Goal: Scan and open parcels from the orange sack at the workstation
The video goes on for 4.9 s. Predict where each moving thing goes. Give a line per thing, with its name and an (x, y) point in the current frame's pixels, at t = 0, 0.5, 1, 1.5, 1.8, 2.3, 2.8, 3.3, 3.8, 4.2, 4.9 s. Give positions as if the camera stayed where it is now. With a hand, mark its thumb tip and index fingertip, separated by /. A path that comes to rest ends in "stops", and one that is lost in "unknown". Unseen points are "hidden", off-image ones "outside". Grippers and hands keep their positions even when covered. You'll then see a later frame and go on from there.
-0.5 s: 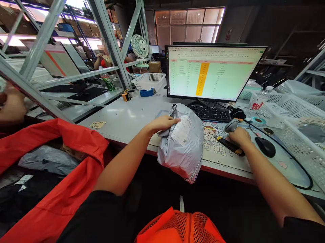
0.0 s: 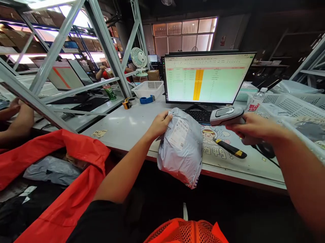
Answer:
grey plastic mailer bag: (181, 146) (168, 148) (168, 147) (167, 143) (158, 134) (165, 134) (177, 137) (178, 143) (177, 146) stops
grey barcode scanner: (230, 117) (237, 134) (240, 138) stops
black and yellow utility knife: (230, 148) (230, 148) (230, 148) (230, 148) (224, 147) (178, 140) (224, 142) (225, 144) (226, 147) stops
left hand: (172, 115)/(169, 121) (150, 129)/(151, 133) (150, 134)/(148, 137) (173, 174)/(176, 149) (151, 141)/(154, 135) (147, 130)/(148, 134) (156, 131)/(154, 134) (178, 136)/(180, 131) (176, 147)/(178, 145) (181, 145)/(183, 140) (182, 149)/(182, 145)
right hand: (225, 128)/(234, 130) (236, 139)/(242, 137) (213, 124)/(216, 122) (211, 124)/(212, 121) (222, 147)/(223, 139) (187, 136)/(178, 130) (225, 144)/(224, 138) (187, 125)/(184, 121) (182, 135)/(179, 130) stops

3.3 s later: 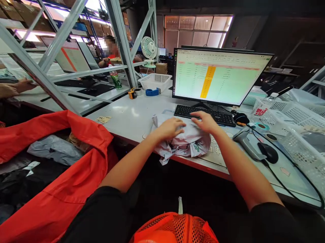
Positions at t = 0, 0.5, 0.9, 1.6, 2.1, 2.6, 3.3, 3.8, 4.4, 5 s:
grey barcode scanner: (248, 144) (248, 144) (248, 144) (248, 144) (245, 142) (243, 141) (247, 129) (249, 142) stops
black and yellow utility knife: (229, 143) (230, 146) (230, 146) (230, 146) (230, 146) (230, 146) (230, 146) (226, 144) (189, 140) (229, 147)
left hand: (183, 130)/(186, 125) (180, 141)/(182, 139) (185, 139)/(187, 134) (185, 143)/(186, 139) (185, 148)/(187, 145) (183, 155)/(182, 148) (182, 151)/(182, 147) (182, 151)/(183, 147) (181, 151)/(182, 149) (187, 142)/(185, 138)
right hand: (193, 120)/(190, 116) (186, 129)/(184, 125) (187, 130)/(184, 126) (187, 130)/(184, 127) (190, 133)/(189, 129) (243, 145)/(248, 141) (248, 135)/(251, 129) (223, 144)/(223, 138) (186, 139)/(186, 142) (228, 146)/(227, 141)

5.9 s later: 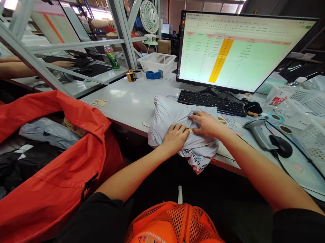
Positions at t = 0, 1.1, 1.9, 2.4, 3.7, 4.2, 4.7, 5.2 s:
grey plastic mailer bag: (185, 129) (182, 131) (166, 136) (171, 148) (216, 189) hidden hidden hidden
grey barcode scanner: (261, 134) (261, 134) (261, 134) (261, 134) (261, 134) (261, 134) (261, 134) (261, 121)
cream packet in clear plastic: hidden hidden (183, 132) (172, 144) hidden (179, 125) (185, 117) (192, 118)
left hand: (187, 134)/(187, 133) (193, 144)/(190, 141) (192, 167)/(186, 163) (166, 208)/(160, 197) unknown
right hand: (193, 130)/(188, 117) (192, 130)/(189, 118) (185, 96)/(184, 97) (184, 100)/(184, 98) (298, 177)/(295, 173) unknown

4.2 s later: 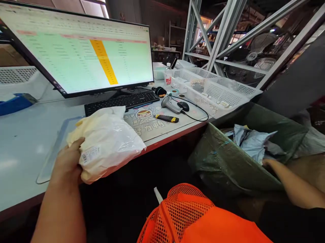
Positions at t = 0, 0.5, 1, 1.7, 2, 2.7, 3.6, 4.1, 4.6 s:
grey barcode scanner: (171, 104) (171, 104) (164, 98) (142, 121) (156, 103) (146, 115) (153, 91) (161, 101) (161, 101)
cream packet in clear plastic: (107, 142) (102, 131) (108, 128) (96, 117) (88, 110) (128, 136) (136, 140) (121, 143) (123, 144)
left hand: (91, 136)/(88, 136) (76, 128)/(69, 128) (86, 121)/(77, 124) unknown

